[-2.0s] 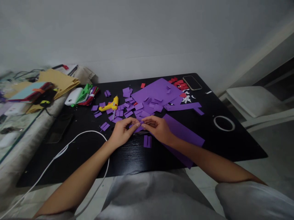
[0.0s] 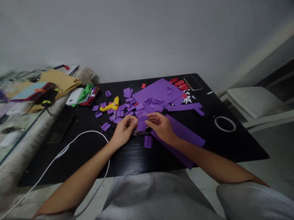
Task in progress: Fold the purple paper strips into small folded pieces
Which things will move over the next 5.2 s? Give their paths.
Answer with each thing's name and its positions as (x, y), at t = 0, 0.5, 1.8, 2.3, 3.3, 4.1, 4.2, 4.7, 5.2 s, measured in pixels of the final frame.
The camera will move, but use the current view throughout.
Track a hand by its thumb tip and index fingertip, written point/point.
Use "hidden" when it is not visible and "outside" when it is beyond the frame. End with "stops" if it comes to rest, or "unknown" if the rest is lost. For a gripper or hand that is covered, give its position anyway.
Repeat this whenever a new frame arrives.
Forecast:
small purple paper strip: (142, 123) (141, 126) (142, 130) (142, 130) (142, 130) (143, 131) (143, 131) (142, 131) (142, 129)
left hand: (139, 120)/(137, 122) (141, 122)/(138, 124) (141, 124)/(140, 121) (141, 124)/(139, 122) (142, 125)/(138, 122) (142, 126)/(140, 124) (142, 126)/(140, 125) (141, 126)/(139, 125) (140, 124)/(138, 124)
right hand: (145, 121)/(147, 116) (142, 123)/(144, 123) (142, 126)/(143, 129) (142, 126)/(144, 129) (144, 126)/(140, 121) (144, 125)/(141, 125) (144, 126)/(141, 125) (144, 128)/(140, 126) (143, 125)/(143, 122)

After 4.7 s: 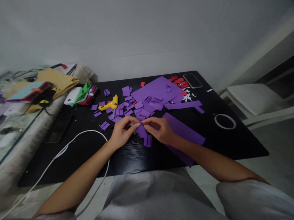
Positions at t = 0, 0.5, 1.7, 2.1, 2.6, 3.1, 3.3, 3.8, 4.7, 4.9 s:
small purple paper strip: (142, 130) (142, 127) (143, 129) (142, 128) (144, 120) (146, 107) (149, 104) (152, 104) (145, 114) (145, 112)
black-handled scissors: (134, 132) (134, 132) (134, 132) (134, 132) (134, 132) (132, 131) (131, 132) (126, 110) (131, 100) (132, 100)
left hand: (141, 124)/(138, 123) (139, 123)/(137, 123) (140, 124)/(139, 125) (140, 123)/(138, 124) (130, 124)/(131, 126) (118, 139)/(120, 134) (116, 140)/(117, 136) (124, 129)/(116, 122) (143, 119)/(138, 116) (146, 119)/(140, 117)
right hand: (143, 127)/(140, 124) (142, 124)/(143, 120) (142, 123)/(142, 124) (143, 122)/(143, 124) (146, 117)/(146, 113) (150, 113)/(151, 108) (153, 110)/(154, 105) (152, 110)/(154, 103) (144, 121)/(146, 112) (144, 122)/(146, 111)

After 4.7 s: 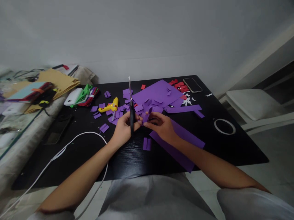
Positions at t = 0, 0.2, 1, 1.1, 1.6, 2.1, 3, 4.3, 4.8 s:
small purple paper strip: (145, 117) (145, 116) (142, 117) (141, 117) (145, 119) (150, 115) (144, 120) (143, 119) (148, 124)
black-handled scissors: (131, 104) (133, 104) (127, 103) (127, 103) (127, 102) (123, 121) (129, 128) (129, 128) (130, 112)
left hand: (143, 122)/(138, 119) (146, 123)/(140, 120) (145, 124)/(138, 122) (145, 123)/(139, 121) (142, 120)/(136, 120) (118, 137)/(109, 139) (120, 138)/(117, 137) (123, 138)/(119, 141) (131, 126)/(124, 127)
right hand: (144, 124)/(146, 115) (144, 125)/(147, 114) (144, 126)/(146, 121) (144, 125)/(147, 122) (147, 119)/(149, 122) (150, 113)/(151, 116) (145, 121)/(146, 121) (145, 121)/(145, 122) (145, 123)/(147, 119)

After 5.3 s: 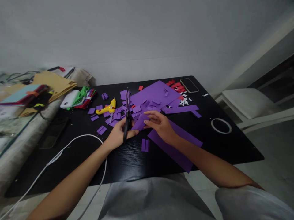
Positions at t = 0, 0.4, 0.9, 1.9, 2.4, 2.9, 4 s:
small purple paper strip: (140, 122) (138, 125) (137, 128) (145, 112) (142, 116) (141, 115) (144, 122)
black-handled scissors: (128, 114) (122, 113) (122, 119) (129, 126) (134, 128) (134, 127) (135, 122)
left hand: (140, 132)/(133, 127) (135, 129)/(130, 125) (136, 132)/(130, 128) (125, 139)/(118, 137) (128, 138)/(121, 138) (126, 138)/(121, 141) (127, 131)/(124, 131)
right hand: (144, 122)/(144, 114) (141, 130)/(140, 121) (141, 132)/(140, 123) (148, 117)/(151, 112) (146, 121)/(148, 116) (145, 121)/(147, 116) (143, 123)/(146, 119)

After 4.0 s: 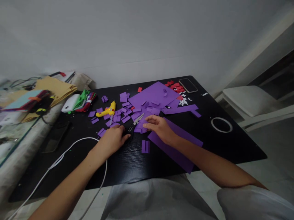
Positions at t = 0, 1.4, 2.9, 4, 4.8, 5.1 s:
yellow hot glue gun: (108, 111) (121, 121) (121, 123) (121, 125) (121, 126) (105, 110)
left hand: (127, 133)/(124, 133) (124, 124)/(120, 126) (125, 127)/(124, 127) (126, 129)/(121, 130) (125, 129)/(122, 128) (110, 114)/(108, 111)

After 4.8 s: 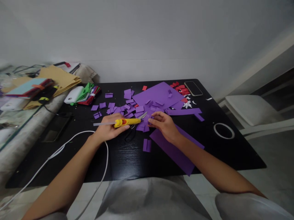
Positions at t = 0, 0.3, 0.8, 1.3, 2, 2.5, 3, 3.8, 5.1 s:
small purple paper strip: (146, 121) (147, 121) (145, 121) (146, 121) (145, 123) (145, 125) (145, 125) (144, 129) (143, 124)
yellow hot glue gun: (125, 122) (110, 105) (117, 104) stops
left hand: (128, 126)/(125, 125) (114, 110)/(112, 106) (113, 111)/(114, 103) (130, 117)/(131, 111) (144, 129)/(142, 130) (143, 128)/(142, 129) (142, 125)/(140, 128) (143, 125)/(141, 127) (128, 112)/(130, 112)
right hand: (149, 120)/(153, 116) (150, 120)/(154, 116) (149, 121)/(152, 116) (147, 124)/(150, 120) (144, 128)/(146, 125) (144, 125)/(146, 127) (146, 125)/(146, 127) (143, 131)/(145, 124) (141, 131)/(146, 126)

